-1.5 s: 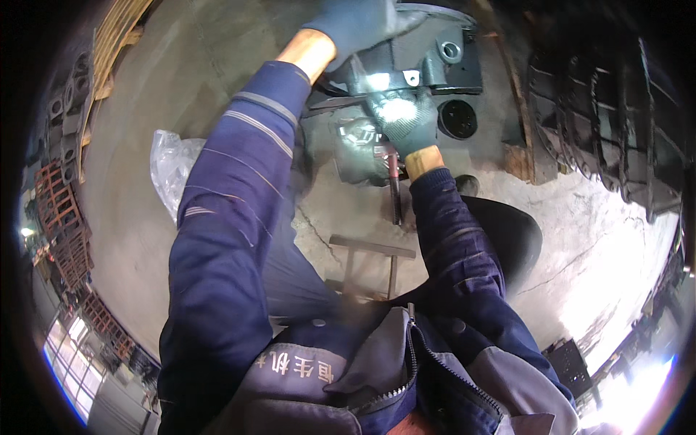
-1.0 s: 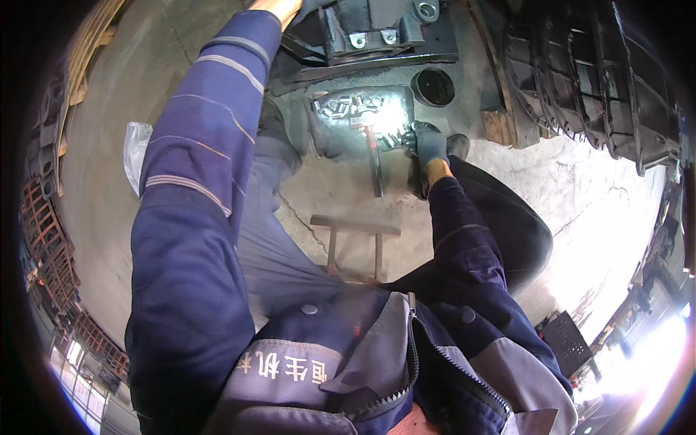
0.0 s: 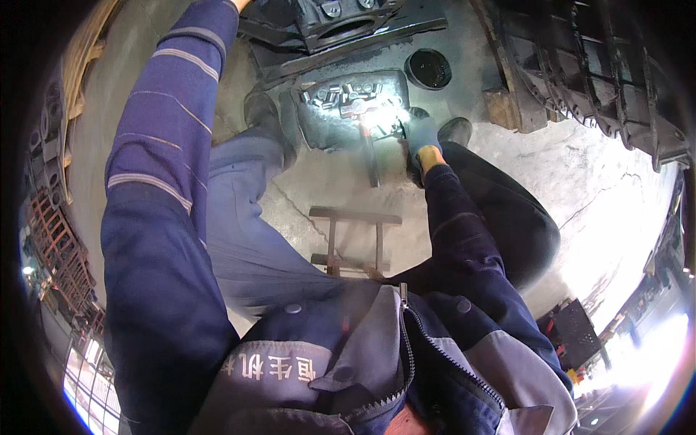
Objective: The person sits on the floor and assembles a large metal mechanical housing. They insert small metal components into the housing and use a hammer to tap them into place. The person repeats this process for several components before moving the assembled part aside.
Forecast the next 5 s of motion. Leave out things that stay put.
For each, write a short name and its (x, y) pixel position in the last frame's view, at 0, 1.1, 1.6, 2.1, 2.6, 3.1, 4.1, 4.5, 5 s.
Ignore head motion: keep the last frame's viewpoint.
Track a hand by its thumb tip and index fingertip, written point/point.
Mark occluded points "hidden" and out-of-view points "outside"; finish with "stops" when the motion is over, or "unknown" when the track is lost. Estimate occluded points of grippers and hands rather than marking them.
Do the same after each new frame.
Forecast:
small brass-lined bushing: hidden hidden (440, 13) (423, 11) (423, 12) (422, 17) (465, 69) (436, 67) (428, 70)
left hand: outside outside (427, 20)/(441, 7) (395, 12)/outside (407, 22)/outside (399, 27)/outside outside outside outside
right hand: (398, 121)/(401, 122) (398, 56)/(409, 57) (430, 38)/(447, 2) (414, 36)/outside (429, 27)/(434, 0) (430, 32)/outside (459, 71)/(462, 60) (430, 69)/(436, 64) (423, 73)/(429, 72)

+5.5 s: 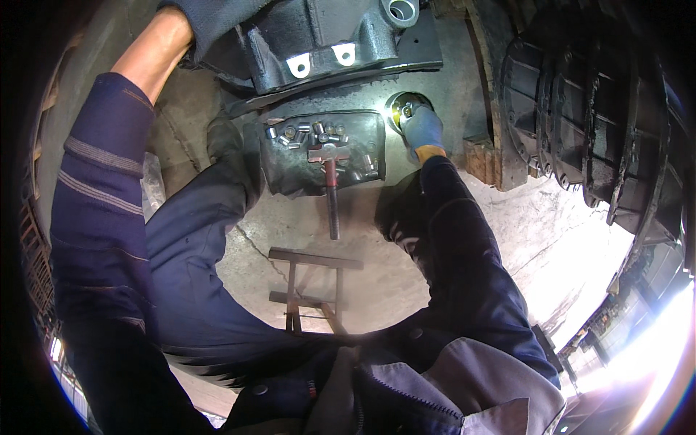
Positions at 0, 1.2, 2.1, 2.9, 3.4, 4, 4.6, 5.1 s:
red-handled hammer: (331, 182) (331, 182) (331, 182) (331, 182) (331, 182) (370, 172) (454, 34) (456, 42)
small brass-lined bushing: (408, 110) (424, 7) (412, 6) (413, 6) (410, 7) stops
right hand: (402, 113)/(409, 112) (417, 13)/(434, 2) (409, 17)/(425, 4) (416, 21)/(422, 4) (338, 202)/(347, 200) (354, 194)/(350, 201) (450, 101)/(470, 90) (451, 108)/(470, 107)

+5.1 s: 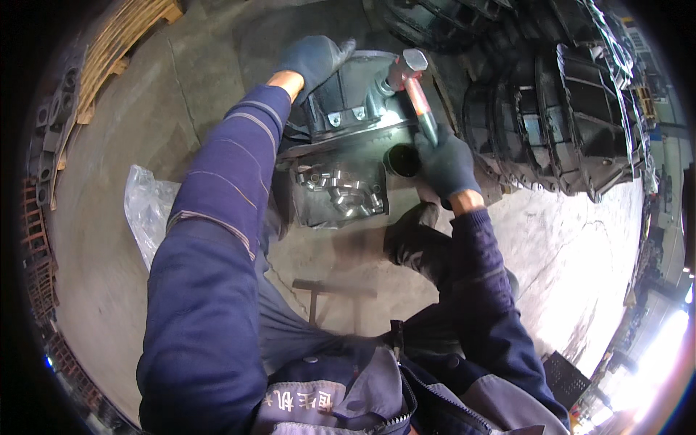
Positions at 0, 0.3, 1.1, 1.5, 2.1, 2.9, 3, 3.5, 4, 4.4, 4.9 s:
red-handled hammer: (418, 98) (429, 87) (332, 223) (332, 223) (332, 223) (332, 223) (331, 224) (368, 201) (439, 92) (594, 66) (614, 58)
steel cylindrical driver punch: hidden hidden hidden (365, 203) (398, 74) (394, 82) stops
right hand: (419, 135)/(432, 135) (420, 127)/(435, 132) (354, 213)/(360, 218) (363, 205)/(372, 204) (400, 82)/(411, 75) (348, 215)/(363, 206) (325, 245)/(336, 238) (361, 211)/(359, 214) (444, 119)/(454, 113) (521, 77)/(505, 66) (545, 54)/(536, 62)

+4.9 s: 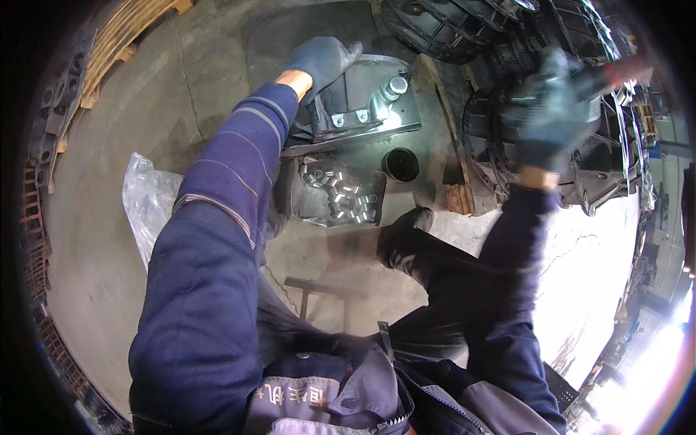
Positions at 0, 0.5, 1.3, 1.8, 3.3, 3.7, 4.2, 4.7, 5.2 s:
red-handled hammer: (614, 74) (620, 59) (429, 96) (425, 111) (570, 86) (443, 112) (436, 123) (356, 210) (340, 223)
left hand: (358, 48)/(333, 63) (359, 47)/(332, 64) (363, 43)/(336, 58) (363, 46)/(339, 58) (366, 50)/(341, 63) (364, 49)/(340, 64) (369, 53)/(343, 66) (332, 57)/(311, 59) (298, 70)/(289, 72)
right hand: (546, 67)/(536, 75) (556, 66)/(550, 57) (435, 129)/(447, 125) (438, 140)/(450, 134) (490, 87)/(490, 86) (436, 150)/(448, 150) (421, 167)/(431, 165) (343, 222)/(342, 229) (392, 101)/(410, 90)

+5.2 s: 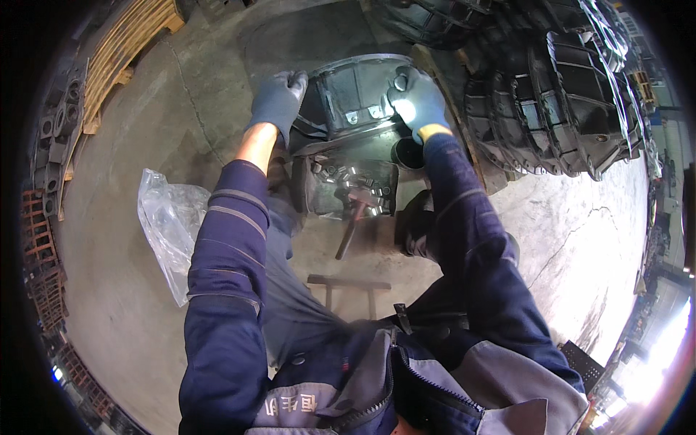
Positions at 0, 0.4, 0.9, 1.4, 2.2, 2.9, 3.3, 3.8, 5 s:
large dark metal housing: (348, 96) (348, 98) (348, 102) (357, 73) (364, 69) (352, 69) (363, 67) (333, 63) (333, 63)
left hand: (302, 71)/(293, 74) (289, 72)/(280, 86) (277, 86)/(277, 99) (336, 26)/(322, 31) (352, 33)/(332, 38) (303, 52)/(292, 60) (320, 49)/(311, 53) (294, 52)/(288, 57) (313, 31)/(305, 37)
right hand: (395, 90)/(410, 78) (399, 124)/(405, 123) (348, 150)/(348, 141) (379, 118)/(358, 114) (399, 107)/(376, 103) (386, 107)/(362, 105) (404, 105)/(376, 103) (380, 157)/(379, 158) (367, 131)/(369, 130)

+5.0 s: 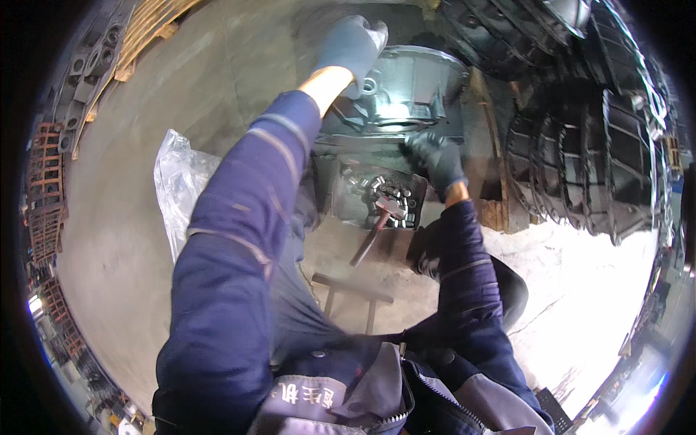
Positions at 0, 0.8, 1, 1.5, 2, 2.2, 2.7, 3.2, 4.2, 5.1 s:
small brass-lined bushing: hidden (450, 110) (450, 110) (443, 118) (441, 115) (433, 110) (446, 109) (465, 126) (440, 177) (449, 176)
left hand: (380, 29)/(369, 33) (433, 104)/(447, 99) (434, 105)/(443, 98) (436, 109)/(439, 91) (420, 104)/(430, 93) (419, 98)/(427, 93) (425, 103)/(434, 94) (384, 46)/(378, 44) (327, 36)/(328, 48) (340, 40)/(337, 47)
right hand: (409, 145)/(411, 144) (440, 123)/(455, 97) (439, 121)/(454, 102) (431, 127)/(440, 106) (434, 131)/(440, 106) (436, 131)/(444, 101) (441, 127)/(449, 102) (460, 138)/(466, 123) (437, 175)/(444, 179) (444, 178)/(452, 176)

